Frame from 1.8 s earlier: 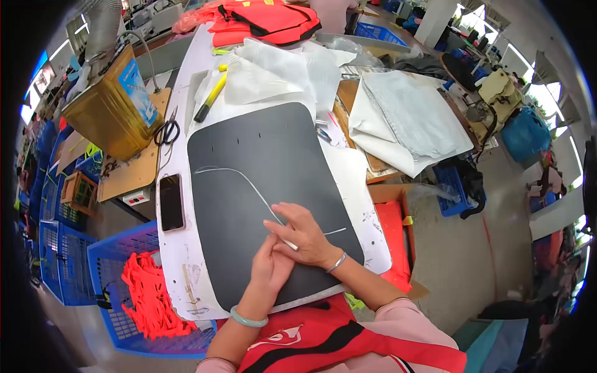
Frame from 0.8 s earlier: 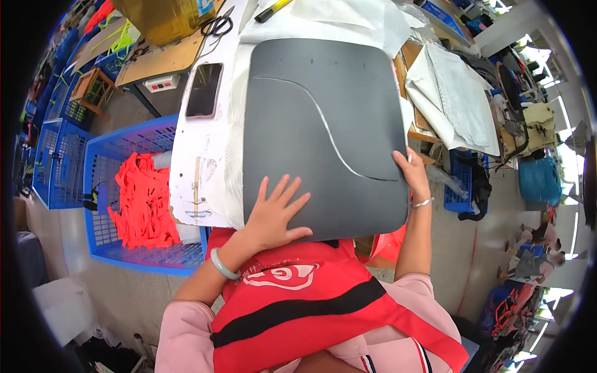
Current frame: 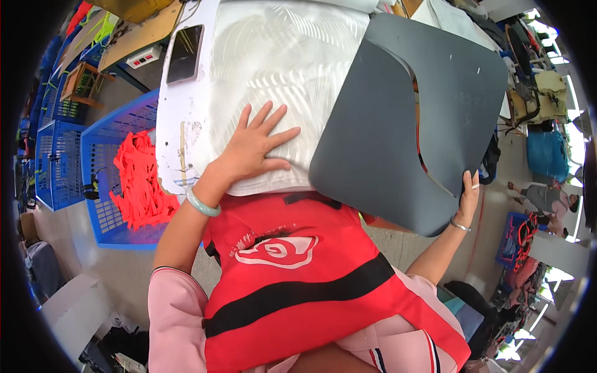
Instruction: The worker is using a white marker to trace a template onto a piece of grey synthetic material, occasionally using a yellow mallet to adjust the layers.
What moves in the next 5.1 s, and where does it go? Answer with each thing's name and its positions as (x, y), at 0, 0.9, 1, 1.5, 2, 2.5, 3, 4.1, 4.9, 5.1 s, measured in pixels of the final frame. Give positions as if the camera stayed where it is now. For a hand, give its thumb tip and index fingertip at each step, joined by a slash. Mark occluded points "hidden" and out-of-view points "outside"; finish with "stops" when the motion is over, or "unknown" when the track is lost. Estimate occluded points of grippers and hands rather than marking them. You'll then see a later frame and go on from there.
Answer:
dark grey template with curved slot: (410, 121) (401, 134) (402, 134) (400, 112) (415, 92) (340, 64) (340, 81) (351, 65) (332, 64) (325, 53)
white marker pencil: (476, 186) (468, 181) (468, 181) (473, 183) (468, 176) (411, 90) (430, 103) (439, 103) (424, 93) (418, 78)
white patterned fabric sheet: (278, 93) (278, 109) (282, 109) (267, 84) outside outside outside outside stops
left hand: (286, 166)/(296, 130) (290, 152)/(295, 138) (293, 153)/(290, 146) (283, 110)/(276, 111) outside outside outside outside outside (199, 44)/(196, 45)
right hand: (468, 171)/(469, 160) (460, 169)/(461, 162) (460, 170)/(460, 162) (464, 167)/(469, 151) (459, 163)/(453, 141) (401, 83)/(399, 69) (415, 91)/(413, 77) (427, 90)/(427, 83) (408, 81)/(410, 76) (403, 65)/(404, 62)

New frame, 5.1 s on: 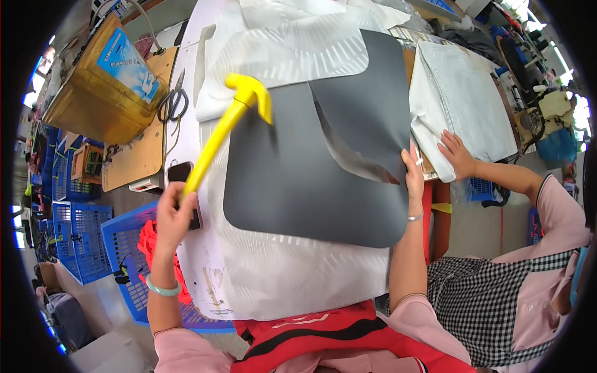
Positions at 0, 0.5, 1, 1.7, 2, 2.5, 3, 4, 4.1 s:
dark grey template with curved slot: (322, 149) (317, 147) (335, 159) (329, 178) (331, 176) (324, 181) (319, 192) (305, 218) (304, 219)
white marker pencil: (419, 161) (413, 164) (431, 207) (420, 224) (413, 209) (405, 189) (398, 191) hidden hidden
yellow hammer: (221, 132) (242, 112) (251, 54) (249, 38) (248, 42) (248, 42) (248, 42) hidden hidden
left hand: (193, 195)/(191, 193) (220, 150)/(210, 153) (240, 76)/(227, 81) (234, 66)/(223, 54) (258, 208)/(253, 184) (269, 257)/(257, 238) (261, 262)/(255, 250) (267, 301)/(240, 278) (267, 300)/(240, 276)
right hand: (403, 153)/(404, 142) (397, 154)/(397, 140) (417, 198)/(418, 180) (408, 214)/(408, 199) (407, 200)/(412, 189) (403, 184)/(404, 180) (397, 186)/(399, 180) (391, 176)/(394, 170) (391, 175)/(394, 170)

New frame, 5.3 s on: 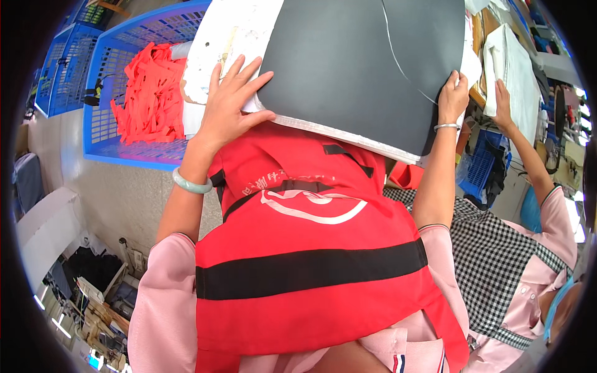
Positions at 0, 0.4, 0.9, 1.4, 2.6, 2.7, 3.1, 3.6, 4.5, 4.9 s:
dark grey template with curved slot: (364, 51) (363, 51) (368, 40) (366, 30) (371, 30) (364, 34) (372, 41) (365, 58) (382, 37) (385, 36)
white marker pencil: (457, 82) (457, 81) (456, 86) (457, 86) (452, 79) (450, 79) (446, 72) (442, 73) (432, 75) (436, 76)
right hand: (455, 71)/(457, 73) (454, 70)/(457, 73) (455, 75)/(457, 77) (456, 75)/(458, 76) (451, 70)/(451, 74) (450, 70)/(451, 74) (447, 66)/(452, 72) (445, 70)/(448, 75) (437, 71)/(445, 71) (439, 73)/(448, 68)

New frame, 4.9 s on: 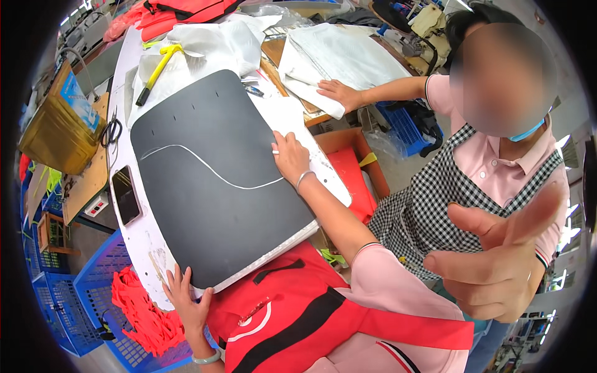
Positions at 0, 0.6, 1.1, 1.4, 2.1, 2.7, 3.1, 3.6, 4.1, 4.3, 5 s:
white marker pencil: (275, 151) (276, 154) (275, 153) (280, 150) (312, 151) (301, 154) (299, 153) (311, 148) (296, 154) (294, 152) (276, 153)
left hand: (207, 290)/(187, 270) (179, 199)/(166, 185) (184, 195)/(166, 183) (188, 195)/(170, 182) unknown
right hand: (274, 147)/(276, 135) (274, 148)/(277, 137) (274, 148)/(276, 136) (281, 145)/(279, 131) (308, 129)/(290, 123) (291, 148)/(287, 143) (292, 152)/(288, 143) (299, 143)/(294, 138) (289, 152)/(289, 144) (288, 151)/(287, 143) (271, 162)/(270, 142)

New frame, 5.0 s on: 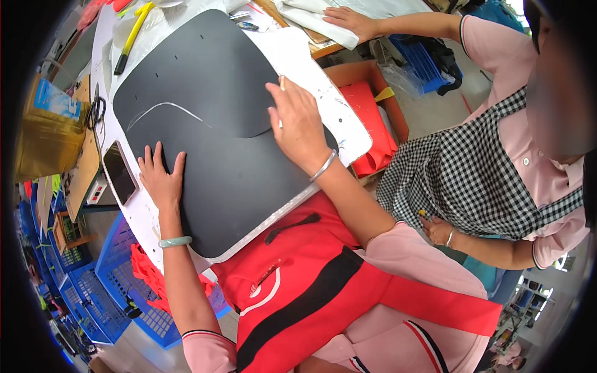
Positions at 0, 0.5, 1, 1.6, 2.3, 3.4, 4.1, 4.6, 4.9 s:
white marker pencil: (282, 98) (243, 97) (296, 115) (159, 99) (126, 121) (286, 126) (140, 113) (124, 128) (161, 102)
right hand: (276, 109)/(272, 85) (251, 125)/(243, 101) (291, 107)/(284, 95) (151, 104)/(153, 106) (121, 123)/(126, 124) (278, 127)/(284, 130) (132, 120)/(138, 122) (121, 129)/(125, 128) (154, 105)/(160, 104)

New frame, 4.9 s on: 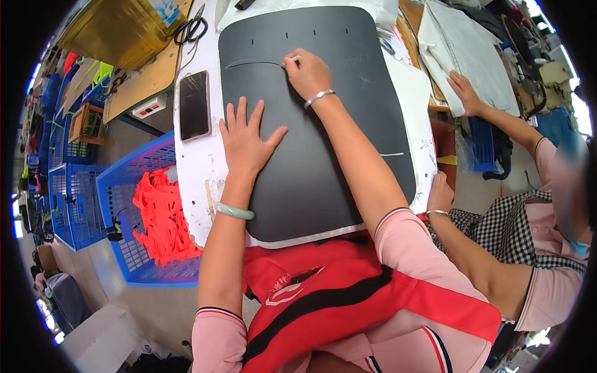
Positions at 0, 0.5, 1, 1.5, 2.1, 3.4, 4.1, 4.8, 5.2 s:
dark grey template with curved slot: (317, 117) (317, 117) (317, 117) (317, 117) (324, 121) (332, 97) (326, 77) (320, 81) (320, 87)
white marker pencil: (292, 61) (386, 146) (424, 143) (402, 123) (413, 125) (417, 125) (415, 110) (410, 108) (406, 106)
white patterned fabric sheet: (312, 238) (312, 238) (312, 238) (312, 238) (312, 238) (312, 238) (312, 238) (315, 196) (323, 196)
left hand: (283, 130)/(260, 102) (277, 126)/(256, 99) (277, 124)/(256, 98) (287, 133)/(260, 100) (272, 149)/(256, 120) (279, 229)/(266, 207) (301, 229)/(304, 203) (304, 212)/(299, 207) (302, 205)/(300, 200)
right hand: (286, 59)/(288, 61) (381, 144)/(382, 145) (422, 138)/(414, 140) (398, 124)/(403, 118) (399, 123)/(399, 117) (404, 117)/(405, 106) (404, 105)/(400, 95) (402, 100)/(394, 88) (396, 101)/(392, 95)

